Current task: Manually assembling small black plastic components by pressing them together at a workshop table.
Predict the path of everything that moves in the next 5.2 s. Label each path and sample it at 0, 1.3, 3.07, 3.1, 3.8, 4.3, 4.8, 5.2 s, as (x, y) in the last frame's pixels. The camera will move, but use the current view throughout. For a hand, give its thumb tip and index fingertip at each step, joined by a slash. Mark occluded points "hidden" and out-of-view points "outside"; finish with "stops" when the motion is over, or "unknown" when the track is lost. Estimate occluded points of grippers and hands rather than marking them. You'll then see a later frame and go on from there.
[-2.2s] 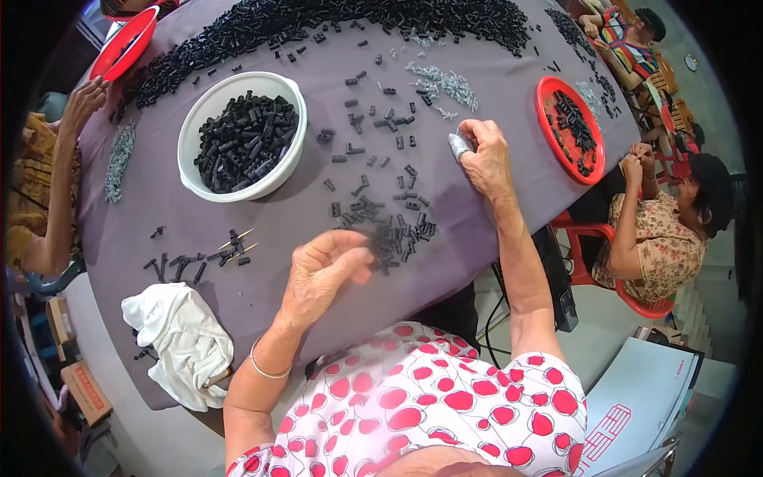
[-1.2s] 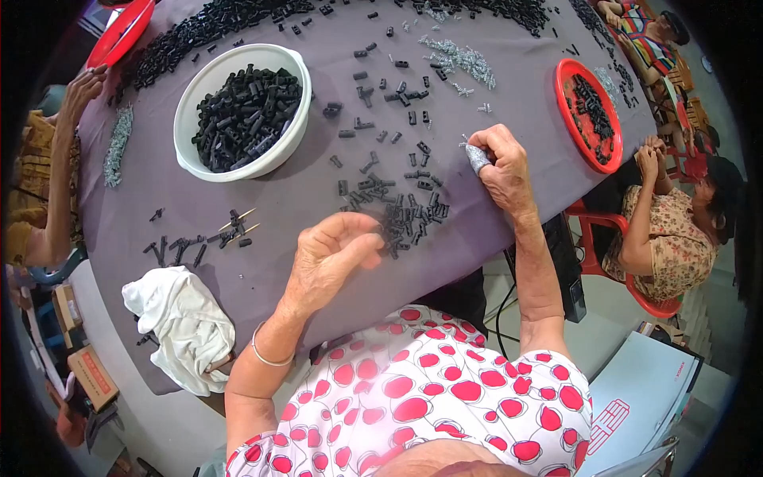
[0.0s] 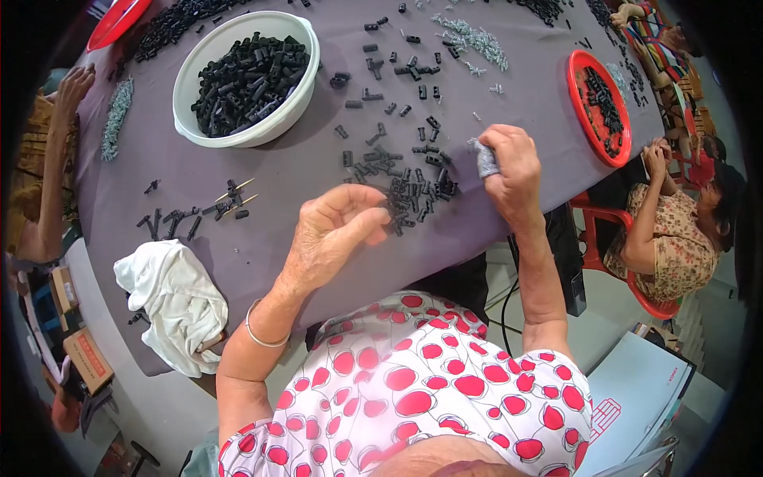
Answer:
small black plastic connector: hidden hidden (423, 148) (423, 152) (398, 192) (398, 197) (394, 195) (387, 189)
right hand: (488, 157)/(484, 138) (441, 196)/(436, 168) (429, 147)/(422, 131) (429, 148)/(423, 135) (411, 197)/(411, 175) (409, 205)/(409, 183) (405, 205)/(403, 184) (401, 199)/(393, 180)

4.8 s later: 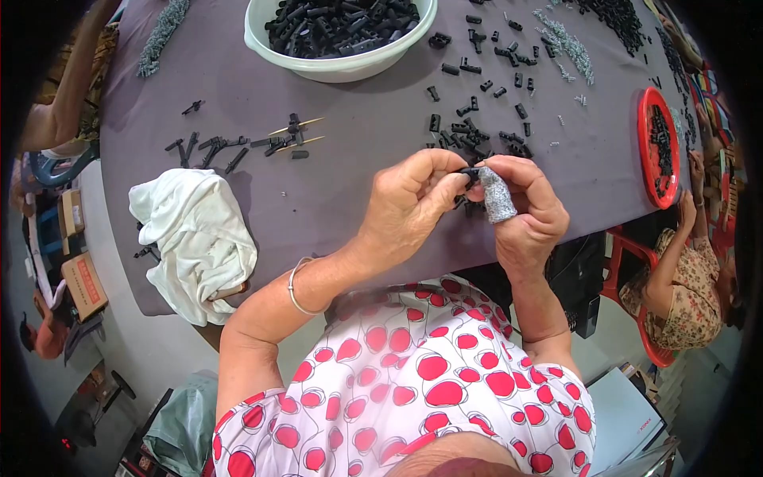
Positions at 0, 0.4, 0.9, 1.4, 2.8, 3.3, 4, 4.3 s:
small black plastic tube: (465, 173) (458, 165) (459, 159) (468, 170) hidden (470, 196) hidden hidden
small black plastic connector: (473, 174) (467, 166) (464, 155) hidden hidden hidden hidden hidden
left hand: (460, 180)/(460, 171) (453, 173)/(454, 164) (448, 162)/(460, 158) (455, 172)/(467, 170) (445, 156)/(458, 169) (462, 195)/(461, 193) (462, 204)/(460, 198) (451, 186)/(452, 179)
right hand: (480, 187)/(488, 165) (476, 179)/(477, 158) (458, 186)/(472, 146) (460, 187)/(475, 151) (464, 188)/(482, 155) (449, 211)/(476, 190) (463, 214)/(476, 172) (536, 151)/(542, 132)

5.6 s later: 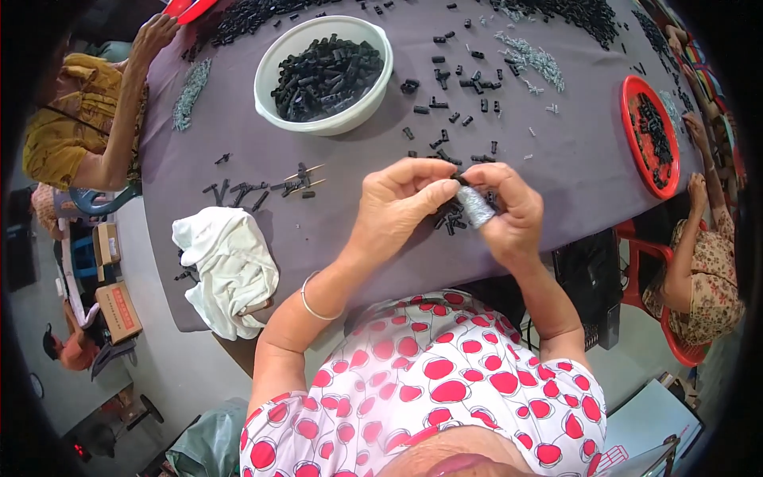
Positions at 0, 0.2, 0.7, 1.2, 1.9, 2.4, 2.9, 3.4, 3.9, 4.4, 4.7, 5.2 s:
small black plastic tube: (458, 179) (454, 182) (444, 188) (434, 195) (444, 205) (449, 239) (455, 240) (456, 233) (442, 203) stops
small black plastic connector: hidden hidden hidden hidden hidden hidden hidden hidden (479, 175) (453, 195) (452, 199) (449, 202)
left hand: (444, 184)/(445, 170) (431, 183)/(438, 177) (406, 189)/(414, 182) (425, 198)/(429, 186) (435, 210)/(438, 196) (442, 238)/(450, 231) (446, 241)/(450, 240) (447, 234)/(452, 231) (431, 204)/(439, 204) (429, 198)/(441, 196) (429, 199)/(445, 202) (433, 203)/(443, 204)
right hand: (466, 197)/(468, 176) (458, 204)/(459, 182) (534, 168)/(531, 154) (497, 191)/(491, 175) (471, 215)/(453, 192) (464, 249)/(455, 229) (507, 158)/(510, 146) (498, 154)/(497, 142) (491, 175)/(485, 158) (469, 208)/(464, 186) (468, 210)/(461, 191) (472, 213)/(456, 196)

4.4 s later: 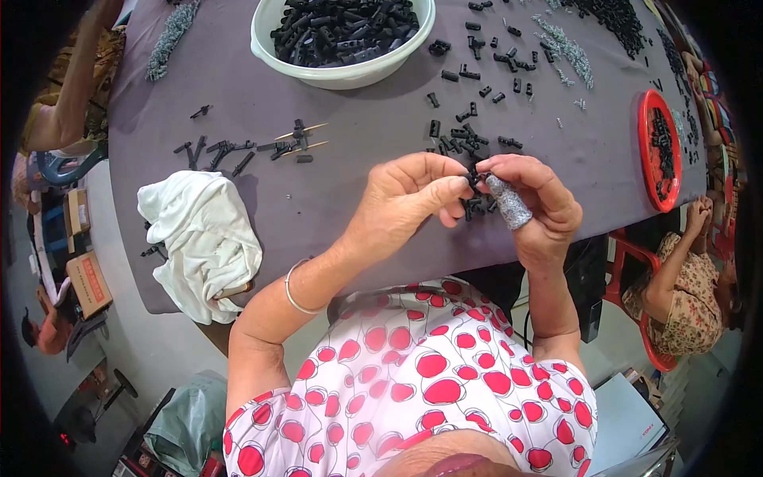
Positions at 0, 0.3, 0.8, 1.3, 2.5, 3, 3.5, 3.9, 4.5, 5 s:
small black plastic tube: (469, 179) (469, 183) (466, 185) (460, 178) (462, 168) (459, 177) (458, 181) stops
left hand: (455, 178)/(464, 176) (456, 179)/(467, 184) (456, 183)/(463, 184) (451, 178)/(458, 179) (445, 172)/(462, 168) (450, 179)/(458, 180) (435, 163)/(447, 170) (437, 173)/(444, 181) (446, 191)/(450, 192) (449, 189)/(450, 189)
right hand: (494, 194)/(497, 170) (492, 196)/(493, 176) (493, 200)/(485, 179) (490, 193)/(479, 175) (463, 199)/(470, 151) (457, 205)/(465, 161) (462, 193)/(480, 158) (457, 202)/(479, 167) (480, 194)/(491, 149) (438, 156)/(429, 109)

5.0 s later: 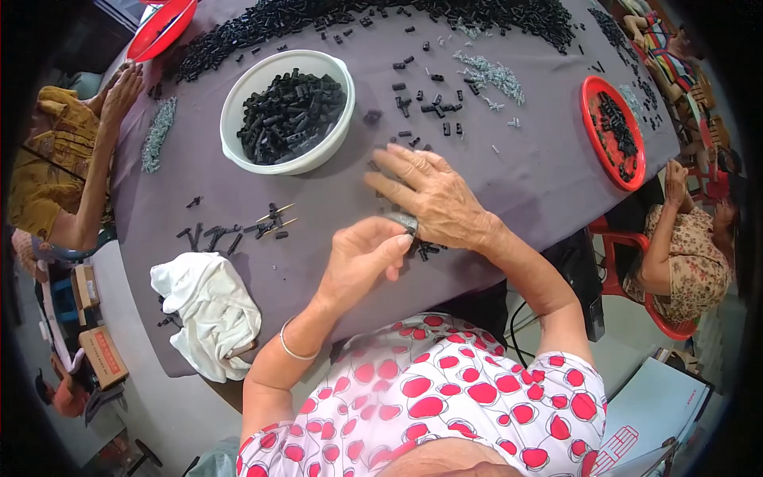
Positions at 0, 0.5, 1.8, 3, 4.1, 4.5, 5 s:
small black plastic tube: (410, 233) hidden hidden (434, 275) (397, 238) (401, 238) hidden
bunch of loose black plastic parts: (428, 109) (427, 108) (424, 162) (417, 159) stops
left hand: (403, 238)/(407, 237) (409, 238)/(410, 238) (410, 240)/(411, 238) (428, 286)/(424, 275) (387, 244)/(394, 243) (390, 244)/(394, 240) (286, 121)/(276, 109)
right hand: (395, 211)/(378, 172) (401, 149)/(397, 109) (459, 180)/(454, 162) (432, 245)/(417, 211) (490, 187)/(485, 172) (479, 187)/(472, 174) (477, 185)/(471, 168)

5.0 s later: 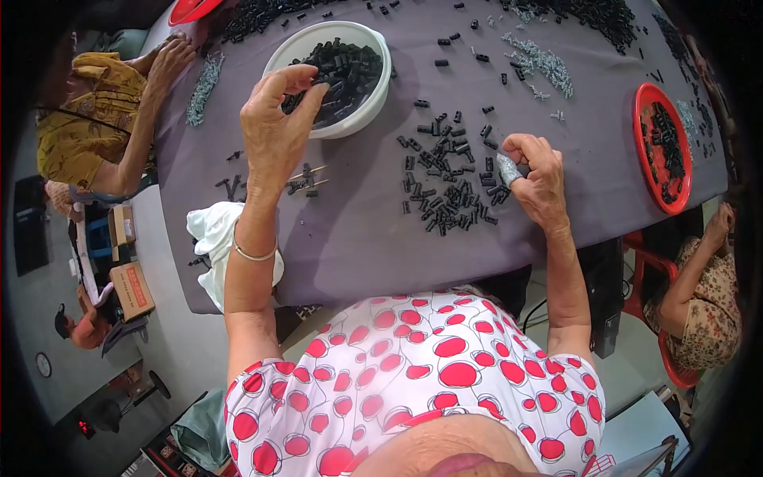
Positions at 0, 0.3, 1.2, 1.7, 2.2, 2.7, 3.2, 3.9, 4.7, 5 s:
small black plastic tube: hidden hidden hidden (438, 180) (450, 192) (452, 221) (441, 205) (443, 199) (456, 218) (460, 240)
left hand: (321, 88)/(312, 76) (412, 153)/(412, 143) (427, 144)/(424, 130) (423, 175)/(440, 168) (431, 183)/(441, 179) (441, 215)/(447, 214) (431, 207)/(442, 205) (434, 201)/(442, 194) (444, 217)/(456, 215) (450, 238)/(457, 239)
right hand: (512, 170)/(507, 152) (509, 168)/(506, 154) (510, 162)/(511, 149) (519, 156)/(517, 141) (459, 209)/(468, 186) (458, 229)/(463, 217) (514, 173)/(519, 160) (491, 201)/(488, 184) (503, 211)/(492, 188) (524, 182)/(514, 159)

